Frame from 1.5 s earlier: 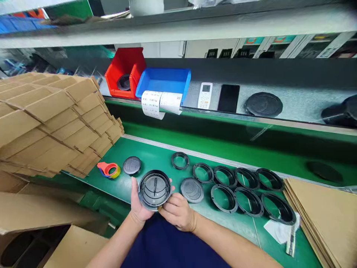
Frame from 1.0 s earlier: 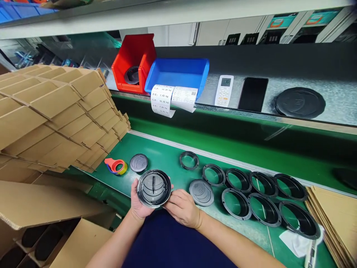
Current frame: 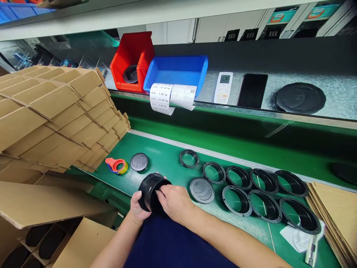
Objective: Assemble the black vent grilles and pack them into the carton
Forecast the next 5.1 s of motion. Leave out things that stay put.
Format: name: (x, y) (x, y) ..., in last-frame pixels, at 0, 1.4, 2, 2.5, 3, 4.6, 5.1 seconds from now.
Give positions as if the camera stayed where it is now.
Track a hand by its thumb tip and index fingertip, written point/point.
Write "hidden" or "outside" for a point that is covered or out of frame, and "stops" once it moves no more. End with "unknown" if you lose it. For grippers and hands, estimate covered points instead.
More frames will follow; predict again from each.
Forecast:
black round vent grille: (153, 192) (149, 200) (148, 210) (127, 235) outside hidden hidden
left hand: (141, 191)/(154, 185) (125, 192)/(147, 184) (131, 199)/(151, 193) (108, 232)/(129, 218) outside unknown
right hand: (158, 191)/(161, 196) (175, 185)/(174, 193) (160, 218)/(159, 187) (136, 248)/(130, 212) (92, 245)/(99, 223) (169, 243)/(176, 239) (202, 211)/(206, 216)

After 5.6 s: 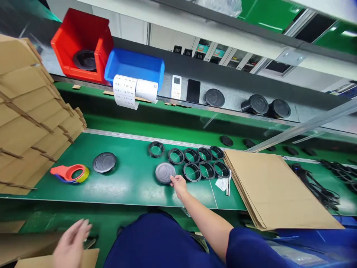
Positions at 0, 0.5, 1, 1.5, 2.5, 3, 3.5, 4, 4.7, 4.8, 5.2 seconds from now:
black round vent grille: (165, 173) (147, 181) (131, 184) (126, 183) (143, 178) (148, 176) (152, 182) (155, 188) (148, 179) (149, 179) (152, 178)
left hand: (99, 215)/(96, 214) (127, 179)/(148, 172) (107, 181)/(130, 166) (96, 180)/(130, 163) (143, 188)/(135, 160) (155, 186)/(137, 157) (140, 182)/(138, 161) (150, 189)/(142, 166) (138, 177)/(134, 167) (139, 178)/(135, 168) (146, 182)/(137, 167)
right hand: (169, 174)/(174, 178) (158, 194)/(156, 194) (149, 185)/(147, 185) (144, 184)/(141, 182) (146, 179)/(142, 180) (145, 186)/(141, 174) (147, 173)/(142, 183) (149, 180)/(148, 188) (158, 161)/(145, 171) (158, 161)/(146, 171) (155, 162)/(149, 171)

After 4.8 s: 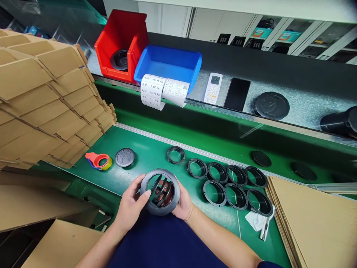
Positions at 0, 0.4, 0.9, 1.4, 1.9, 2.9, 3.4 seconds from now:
black round vent grille: (160, 192) (163, 192) (159, 191) (158, 192) (156, 203) outside outside
left hand: (149, 191)/(147, 176) (154, 197)/(148, 177) (150, 195)/(145, 178) (164, 212)/(149, 177) (164, 221)/(161, 200) outside outside
right hand: (173, 175)/(158, 184) (170, 175)/(161, 184) (170, 172)/(156, 182) (169, 175)/(159, 183) (163, 186)/(153, 193) (50, 267)/(66, 258) outside/(52, 267)

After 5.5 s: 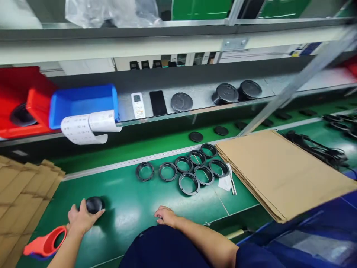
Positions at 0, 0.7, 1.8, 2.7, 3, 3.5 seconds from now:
black round vent grille: (94, 205) (102, 218) (110, 215) (113, 214) (119, 213) (123, 214)
left hand: (104, 206)/(86, 199) (77, 213)/(98, 203) (118, 227)/(92, 201) (120, 228)/(108, 221) (122, 230)/(112, 224) (111, 231)/(91, 215)

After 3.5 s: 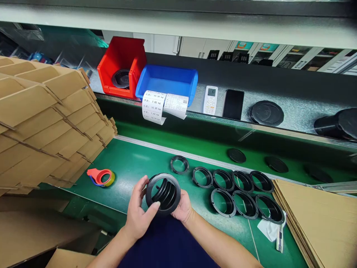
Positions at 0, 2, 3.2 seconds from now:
black round vent grille: (163, 194) (157, 200) (157, 200)
left hand: (156, 204)/(145, 181) (150, 203)/(146, 185) (146, 200)/(143, 186)

